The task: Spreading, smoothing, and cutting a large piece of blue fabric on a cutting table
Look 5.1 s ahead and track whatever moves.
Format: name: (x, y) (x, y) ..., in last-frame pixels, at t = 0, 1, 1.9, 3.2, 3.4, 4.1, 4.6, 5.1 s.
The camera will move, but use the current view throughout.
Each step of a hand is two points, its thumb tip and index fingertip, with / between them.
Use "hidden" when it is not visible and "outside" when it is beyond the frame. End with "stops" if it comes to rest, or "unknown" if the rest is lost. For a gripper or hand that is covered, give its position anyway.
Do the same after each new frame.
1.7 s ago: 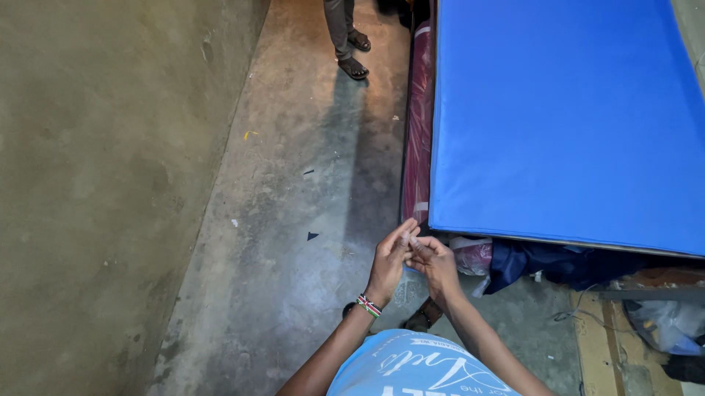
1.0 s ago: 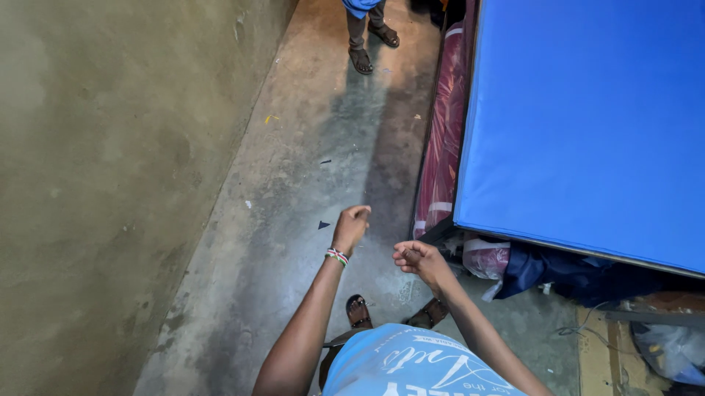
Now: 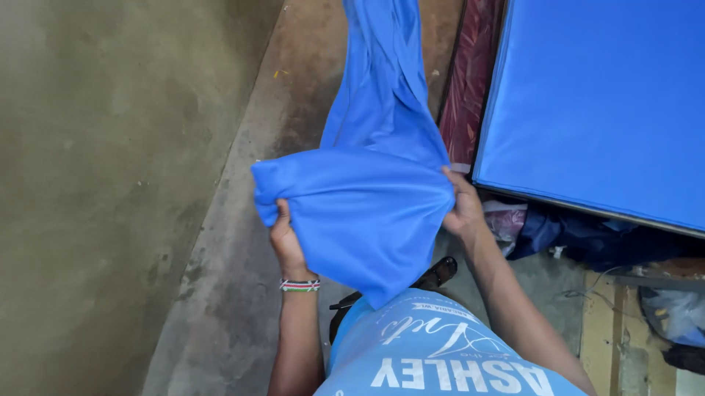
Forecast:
blue fabric sheet: (363, 165) (402, 161) (370, 48) (414, 44) (424, 70) (439, 60) (462, 91) (461, 84)
left hand: (282, 193)/(282, 184) (267, 181)/(266, 182) (403, 146)/(406, 149) (391, 140)/(392, 147) (343, 128)/(344, 125) (443, 148)/(437, 156) (443, 154)/(436, 158) (389, 140)/(385, 143)
right hand: (443, 169)/(431, 168) (527, 245)/(497, 232) (403, 179)/(416, 186) (448, 126)/(445, 129) (517, 135)/(510, 125) (440, 179)/(442, 190) (499, 165)/(497, 163) (521, 165)/(518, 166)

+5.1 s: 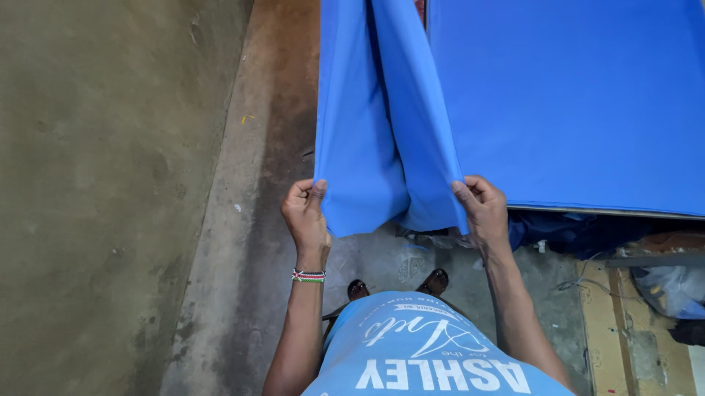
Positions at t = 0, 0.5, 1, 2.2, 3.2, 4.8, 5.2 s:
blue fabric sheet: (380, 121) (358, 94) (363, 107) (359, 163) (347, 171) (401, 88) (523, 57)
left hand: (325, 182)/(322, 185) (387, 184)/(388, 187) (380, 188)/(384, 205) (363, 217)/(368, 215) (319, 197)/(334, 213) (174, 180)/(182, 159) (335, 155)/(339, 157)
right hand: (453, 185)/(452, 186) (395, 196)/(397, 192) (386, 202)/(389, 200) (374, 234)/(374, 229) (408, 207)/(401, 204) (586, 168)/(593, 179) (691, 134)/(694, 144)

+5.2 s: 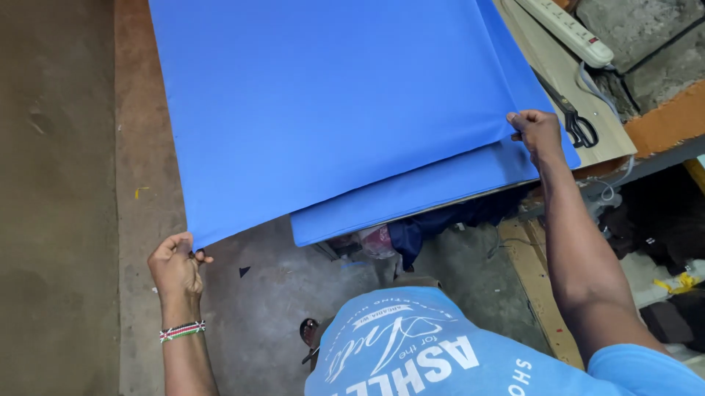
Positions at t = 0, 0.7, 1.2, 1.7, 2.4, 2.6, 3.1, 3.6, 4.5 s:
blue fabric sheet: (336, 93) (405, 95) (400, 114) (400, 142) (398, 142) (397, 142) (408, 132) (409, 119) (402, 105)
left hand: (188, 240)/(193, 241) (282, 210)/(284, 208) (284, 218)/(284, 221) (284, 234)/(282, 238) (284, 241)/(283, 240) (282, 241)/(281, 242) (324, 189)/(299, 174) (325, 197)/(302, 181) (335, 199)/(309, 184)
right hand: (506, 117)/(511, 125) (550, 127)/(554, 131) (563, 146)/(564, 145) (567, 159)/(572, 160) (564, 160)/(571, 162) (565, 162)/(571, 163) (565, 159)/(570, 159) (537, 136)/(543, 120) (535, 137)/(544, 119)

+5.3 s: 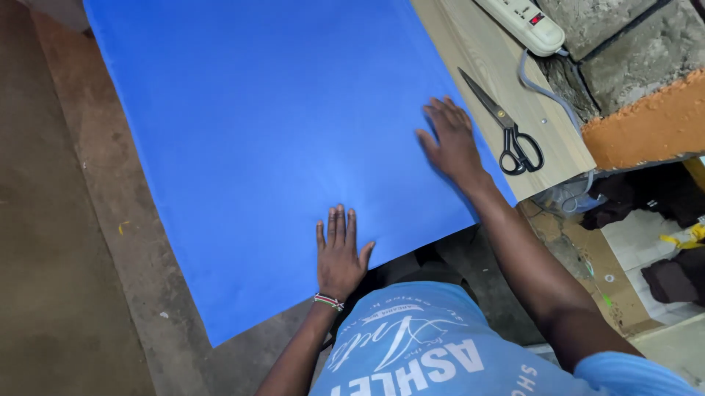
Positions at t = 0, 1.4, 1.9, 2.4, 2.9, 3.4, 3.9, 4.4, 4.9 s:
blue fabric sheet: (292, 143) (316, 108) (307, 85) (301, 103) (291, 129) (273, 133) (276, 152) (277, 159) (275, 144)
left hand: (378, 241)/(353, 210) (379, 241)/(356, 209) (373, 237)/(352, 206) (375, 238)/(356, 208) (378, 238)/(359, 211) (458, 167)/(432, 174) (430, 173)/(424, 184) (436, 175)/(429, 187) (449, 173)/(437, 188)

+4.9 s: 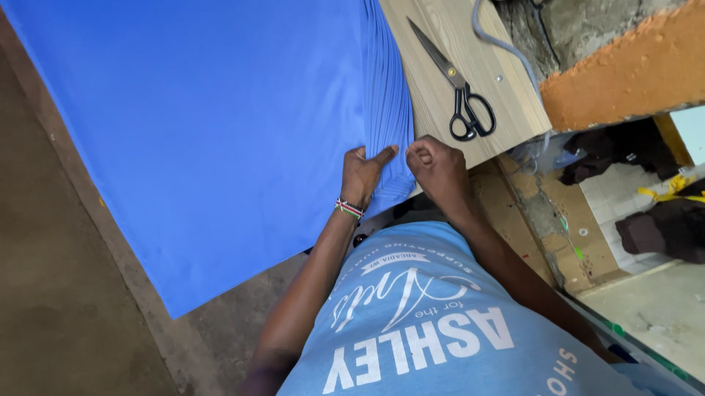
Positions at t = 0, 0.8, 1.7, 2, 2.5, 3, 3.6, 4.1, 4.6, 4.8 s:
blue fabric sheet: (209, 126) (209, 123) (208, 131) (209, 128) (210, 134) (211, 127) (215, 133) (216, 137) stops

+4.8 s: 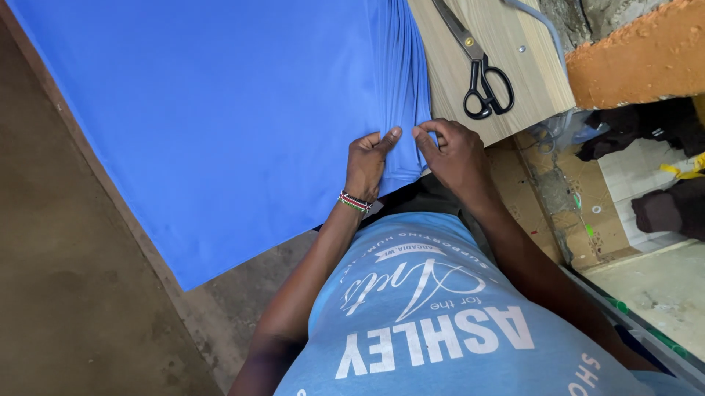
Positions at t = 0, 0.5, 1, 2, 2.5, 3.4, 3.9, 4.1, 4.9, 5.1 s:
blue fabric sheet: (220, 116) (288, 94) (278, 96) (316, 80) stops
blue fabric sheet: hidden (162, 134) (162, 134) (144, 203) (61, 346) (16, 377) outside (22, 393) (56, 346) (41, 373)
left hand: (394, 134)/(394, 145) (397, 133)/(396, 145) (395, 132)/(396, 145) (252, 208)/(229, 210) (164, 320)/(175, 306) outside (88, 335)/(90, 325) (105, 335)/(107, 307) (118, 322)/(130, 311) (70, 374)/(80, 360)
right hand: (418, 134)/(419, 130) (425, 133)/(421, 131) (422, 132)/(422, 131) (301, 209)/(302, 192) (203, 299)/(196, 289) (271, 305)/(267, 299) (187, 395)/outside (182, 384)/(187, 388) (192, 342)/(200, 340) (222, 301)/(220, 295)

